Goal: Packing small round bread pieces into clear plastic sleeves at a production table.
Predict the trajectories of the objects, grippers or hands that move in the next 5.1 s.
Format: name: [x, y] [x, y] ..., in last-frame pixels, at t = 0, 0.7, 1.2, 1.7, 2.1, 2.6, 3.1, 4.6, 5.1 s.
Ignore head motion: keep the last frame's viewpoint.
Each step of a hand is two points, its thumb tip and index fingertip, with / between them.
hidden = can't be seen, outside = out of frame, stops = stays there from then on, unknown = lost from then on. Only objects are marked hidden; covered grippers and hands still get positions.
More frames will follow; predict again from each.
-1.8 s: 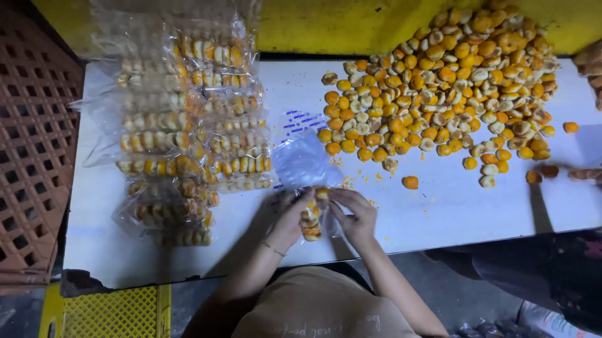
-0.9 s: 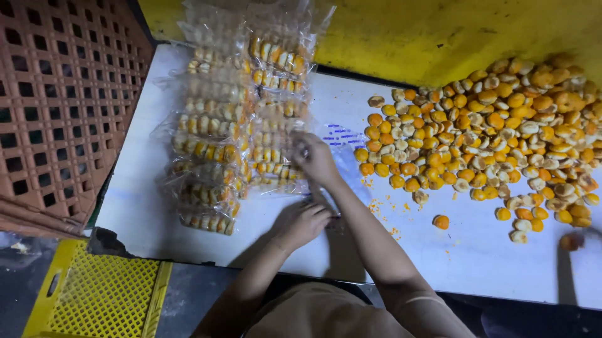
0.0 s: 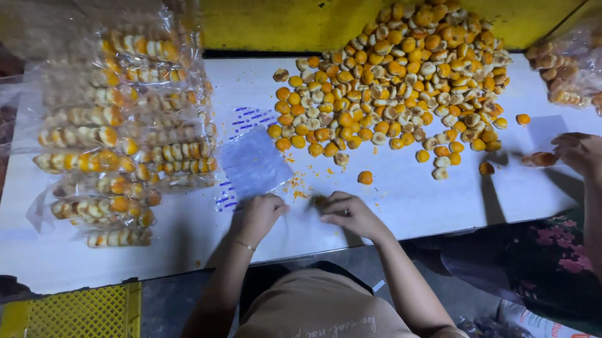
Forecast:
clear plastic sleeve: [303, 218] [287, 230] [277, 225] [269, 227] [297, 220] [311, 213] [266, 214] [224, 189] [172, 155]
stack of round orange bread pieces: hidden [349, 146] [324, 146] [346, 158] [339, 154] [307, 197] [264, 224] [229, 206] [188, 156]
left hand: [285, 207]/[283, 211] [255, 223]/[270, 218] [243, 217]/[260, 215] [243, 211]/[259, 207] [285, 192]/[298, 189] [337, 217]/[347, 203] [249, 198]/[261, 203] [233, 167]/[236, 166] [134, 173]/[110, 169]
right hand: [320, 221]/[321, 217] [354, 145]/[358, 138] [326, 157]/[323, 147] [340, 163]/[353, 153] [332, 164]/[342, 146] [320, 213]/[311, 210] [301, 164]/[301, 158] [239, 189]/[235, 173] [226, 148]/[222, 147]

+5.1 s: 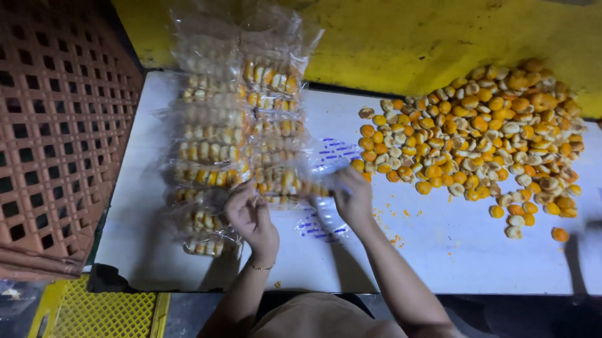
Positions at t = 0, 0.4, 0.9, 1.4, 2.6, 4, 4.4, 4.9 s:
clear plastic sleeve: [293, 185] [272, 137] [278, 139] stops
clear plastic sleeve: hidden hidden [360, 223] [372, 265] [343, 258] [359, 238] [387, 257] [343, 238]
stack of round orange bread pieces: hidden hidden hidden [432, 182] [413, 176] [352, 247] [382, 262] [341, 246]
left hand: [263, 198]/[248, 193] [332, 228]/[333, 234] [360, 217]/[359, 215] [351, 236]/[360, 232] [320, 244]/[334, 240] [344, 218]/[350, 225] [377, 226]/[373, 228] [327, 211]/[333, 215]
right hand: [331, 183]/[329, 182] [284, 138]/[290, 117] [363, 217]/[365, 213] [433, 189]/[436, 175] [407, 181]/[422, 172] [416, 177]/[426, 174] [385, 242]/[386, 237] [395, 195]/[391, 193]

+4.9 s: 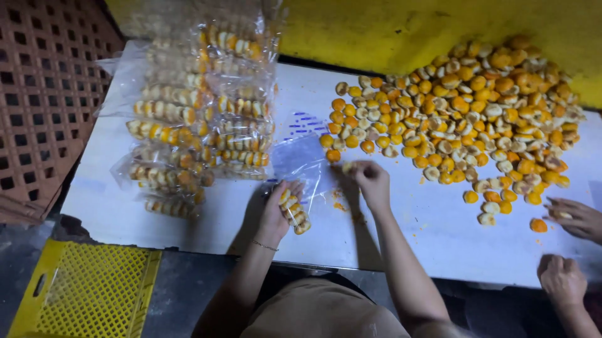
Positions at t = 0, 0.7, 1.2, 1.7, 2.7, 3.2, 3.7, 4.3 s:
clear plastic sleeve: [296, 207] [278, 197] [256, 185] [232, 160] stops
clear plastic sleeve: hidden hidden hidden hidden [337, 207] [318, 239] [306, 234] [297, 229]
stack of round orange bread pieces: [296, 216] [280, 208] [259, 192] [234, 160] hidden hidden hidden hidden
stack of round orange bread pieces: hidden hidden hidden hidden hidden [419, 154] [419, 157] [371, 141]
left hand: [284, 180]/[292, 185] [288, 165]/[291, 166] [247, 160]/[246, 156] [258, 214]/[264, 214] [321, 194]/[316, 210] [296, 220]/[308, 219] [282, 218]/[295, 221] [272, 209]/[286, 214]
right hand: [356, 169]/[354, 167] [292, 177]/[284, 166] [272, 190]/[276, 199] [248, 156]/[247, 149] [361, 188]/[367, 204] [416, 152]/[425, 151] [417, 153]/[418, 151] [363, 143]/[373, 132]

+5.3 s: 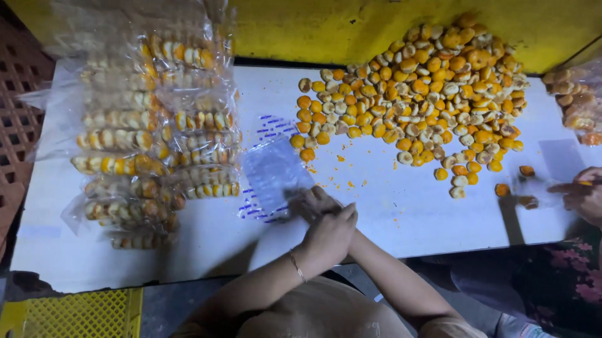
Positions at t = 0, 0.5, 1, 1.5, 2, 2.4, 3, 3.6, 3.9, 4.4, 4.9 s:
clear plastic sleeve: [315, 214] [281, 216] [276, 211] [273, 206] [251, 203] [269, 203] [236, 202] [197, 120] [200, 116] stops
clear plastic sleeve: hidden hidden hidden hidden hidden hidden hidden hidden [276, 186] [301, 225] [298, 237]
stack of round orange bread pieces: [310, 197] [282, 224] [276, 224] [271, 216] [242, 213] [263, 217] [234, 206] [194, 120] hidden hidden hidden
left hand: [351, 229]/[359, 215] [265, 206]/[277, 209] [258, 193]/[263, 212] [263, 171]/[262, 197] [226, 182]/[241, 183] [264, 184]/[265, 170] [218, 180]/[211, 173] [276, 202]/[278, 198] [265, 189]/[267, 182] [275, 195]/[273, 214] [264, 229]/[271, 225]
right hand: [311, 215]/[303, 194] [307, 215]/[298, 206] [310, 201]/[315, 190] [280, 203]/[272, 181] [310, 164]/[314, 166] [269, 195]/[278, 192] [247, 196]/[248, 196] [219, 141]/[213, 103] [286, 187]/[286, 180] [309, 193]/[322, 202] [345, 132]/[351, 122]

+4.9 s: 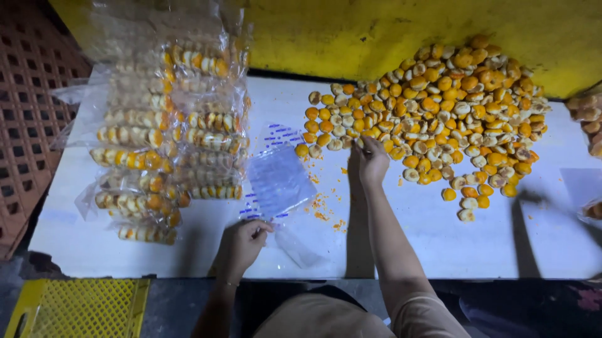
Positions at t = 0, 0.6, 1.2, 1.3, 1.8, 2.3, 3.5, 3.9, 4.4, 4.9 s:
clear plastic sleeve: [296, 244] [283, 241] [281, 244] [281, 241] [299, 239] [301, 254] [330, 251] [317, 244] [313, 236] [328, 229]
stack of round orange bread pieces: [360, 143] [344, 138] [338, 150] [328, 153] [314, 150] [305, 183] [402, 172] [367, 177] [320, 228] [315, 228]
left hand: [264, 233]/[271, 230] [255, 222]/[264, 225] [252, 223]/[264, 226] [253, 222]/[263, 228] [280, 220]/[292, 219] [279, 237]/[294, 230] [307, 237]/[319, 229] [319, 213]/[324, 212] [317, 214]/[333, 210] [334, 210]/[333, 219]
right hand: [355, 146]/[362, 137] [341, 146]/[346, 136] [337, 153]/[343, 145] [321, 164]/[331, 149] [312, 161]/[322, 139] [302, 191]/[310, 174] [394, 179]/[406, 165] [364, 188]/[369, 169] [337, 247]/[322, 218] [335, 237]/[335, 222]

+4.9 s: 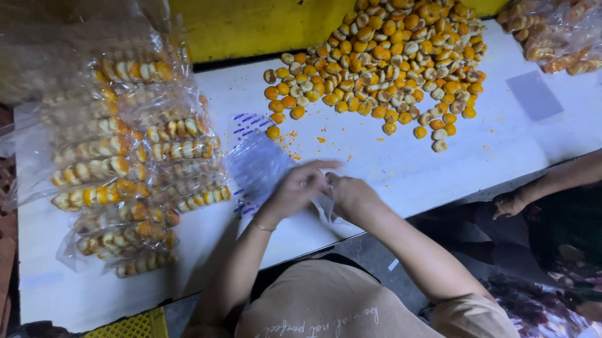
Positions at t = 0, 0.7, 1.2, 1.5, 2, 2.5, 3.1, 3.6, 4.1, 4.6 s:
clear plastic sleeve: [325, 199] [303, 198] [297, 199] [258, 204] [234, 143] [172, 157] [180, 163] stops
clear plastic sleeve: hidden hidden hidden hidden hidden hidden [272, 176] [336, 219] [288, 202] [312, 216]
stack of round orange bread pieces: [311, 202] [304, 205] [299, 204] [259, 208] [232, 146] [172, 157] [180, 163] stops
left hand: [327, 179]/[327, 188] [285, 176]/[296, 180] [271, 178]/[275, 184] [228, 198]/[227, 198] [148, 141]/[153, 141] [183, 157]/[188, 154] [272, 179]/[267, 166] [297, 214]/[309, 204] [285, 222]/[295, 219] [287, 212]/[295, 213]
right hand: [332, 204]/[328, 190] [373, 147]/[371, 136] [348, 174]/[320, 167] [260, 199]/[263, 199] [247, 134]/[253, 136] [185, 151]/[179, 127] [279, 175]/[275, 168] [358, 201]/[347, 186] [433, 71]/[438, 63] [344, 115]/[342, 100]

